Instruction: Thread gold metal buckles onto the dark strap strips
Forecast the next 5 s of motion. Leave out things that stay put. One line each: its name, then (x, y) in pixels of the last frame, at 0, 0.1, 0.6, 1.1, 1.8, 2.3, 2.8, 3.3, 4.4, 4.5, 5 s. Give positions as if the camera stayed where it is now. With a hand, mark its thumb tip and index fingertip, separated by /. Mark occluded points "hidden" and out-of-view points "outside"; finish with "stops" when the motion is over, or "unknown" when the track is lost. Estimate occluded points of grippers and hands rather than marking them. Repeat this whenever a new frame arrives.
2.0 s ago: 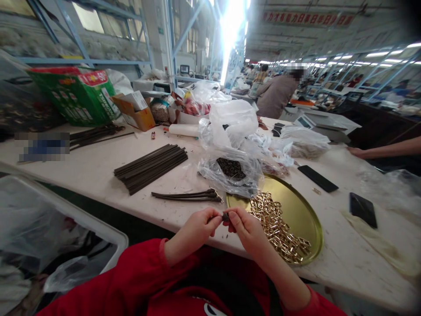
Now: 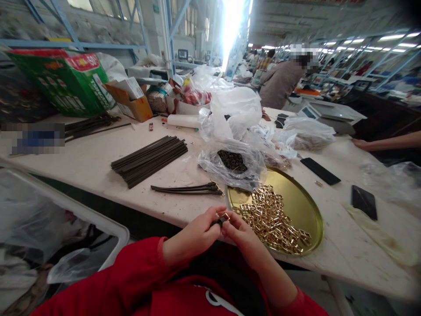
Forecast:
dark strap strip: (218, 223) (218, 224) (219, 228) (220, 226) (220, 242) (219, 247) (219, 249) (217, 256) (186, 195) stops
gold metal buckle: (225, 217) (223, 220) (226, 226) (224, 226) hidden hidden hidden hidden (213, 186) (211, 186) (214, 189)
left hand: (219, 226)/(228, 209) (216, 230)/(226, 207) (218, 226)/(223, 224) (220, 227)/(222, 225) (221, 248)/(225, 243) (215, 249)/(212, 259) (214, 250)/(212, 259) (214, 257)/(208, 270) (196, 197)/(196, 199) (195, 192)/(194, 195) (167, 162)/(168, 163)
right hand: (222, 223)/(219, 216) (220, 228)/(216, 219) (226, 225)/(226, 224) (226, 219)/(227, 228) (225, 248)/(218, 237) (228, 247)/(217, 249) (227, 247)/(219, 252) (224, 258)/(216, 254) (213, 200)/(209, 193) (214, 197)/(208, 187) (212, 196)/(207, 188)

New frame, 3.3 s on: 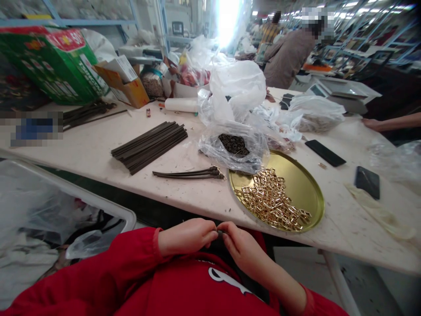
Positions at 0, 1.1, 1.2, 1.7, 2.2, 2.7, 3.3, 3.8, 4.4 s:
dark strap strip: (219, 233) (188, 179) stops
gold metal buckle: hidden (214, 170) (212, 170) (215, 173) (219, 176) (222, 179) stops
dark strap strip: hidden hidden hidden hidden (194, 180) (201, 224) (211, 171) (199, 161) (192, 175)
left hand: (216, 233)/(211, 244) (197, 180)/(197, 183) (197, 176)/(196, 179) (167, 147)/(168, 149) (189, 178)/(194, 178) (221, 210)/(227, 208) (171, 164)/(167, 167) (211, 141)/(212, 149) (203, 161)/(210, 156)
right hand: (225, 234)/(218, 231) (214, 183)/(211, 176) (215, 180)/(209, 171) (214, 180)/(209, 172) (234, 177)/(227, 175) (232, 181)/(228, 188) (254, 186)/(256, 194) (240, 150)/(233, 151) (229, 147)/(227, 143)

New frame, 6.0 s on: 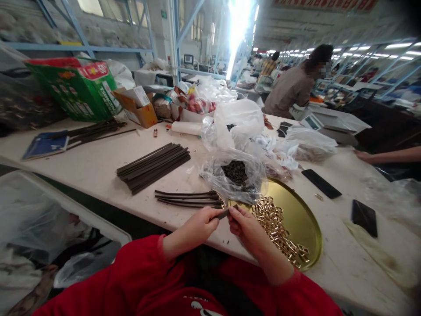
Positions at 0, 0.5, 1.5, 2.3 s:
dark strap strip: (217, 217) (201, 234) (211, 228) (216, 229)
small dark keeper loop: (228, 211) (222, 212) (220, 221) (217, 227)
left hand: (219, 221)/(230, 217) (218, 223)/(221, 218) (219, 224)/(218, 223) (212, 231)/(215, 235)
right hand: (230, 207)/(232, 215) (223, 207)/(226, 218) (219, 211)/(221, 222) (219, 228)/(219, 237)

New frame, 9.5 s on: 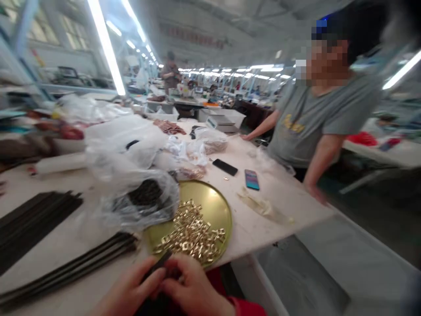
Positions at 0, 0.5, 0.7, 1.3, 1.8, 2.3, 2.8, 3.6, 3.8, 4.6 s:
dark strap strip: (155, 267) (115, 314) outside outside (117, 302) (119, 290) (116, 310) outside outside outside
small dark keeper loop: hidden (130, 296) (123, 304) (119, 297) (114, 308) (118, 297) hidden hidden hidden (115, 307)
left hand: (163, 274)/(160, 289) outside outside outside (108, 306)/(122, 305) (117, 299)/(117, 310) outside outside outside outside/(120, 309)
right hand: (156, 289)/(154, 282) (130, 296)/(135, 289) (122, 305)/(128, 297) (116, 302)/(123, 294) (116, 300)/(121, 308) (128, 274)/(131, 286) (128, 285)/(135, 288) (136, 283)/(142, 284) (128, 293)/(133, 293) (109, 310)/(118, 304)

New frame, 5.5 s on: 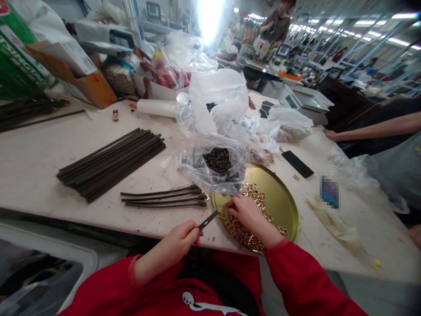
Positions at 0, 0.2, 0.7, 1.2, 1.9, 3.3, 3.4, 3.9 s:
dark strap strip: (203, 225) (207, 230) (203, 227) (194, 218) (194, 219) (196, 224) stops
gold metal buckle: hidden (230, 207) (213, 227) (207, 226) (205, 227) stops
left hand: (200, 229)/(199, 243) (203, 235)/(202, 249) (211, 233)/(207, 242) (203, 225)/(199, 232) (200, 224)/(199, 228) (203, 230)/(201, 233) (203, 232)/(202, 237) (206, 234)/(203, 244)
right hand: (231, 209)/(232, 209) (232, 209)/(233, 211) (215, 231)/(215, 232) (208, 232)/(205, 233) (208, 226)/(206, 227) (211, 236)/(208, 223) (212, 233)/(210, 221) (209, 229)/(207, 218)

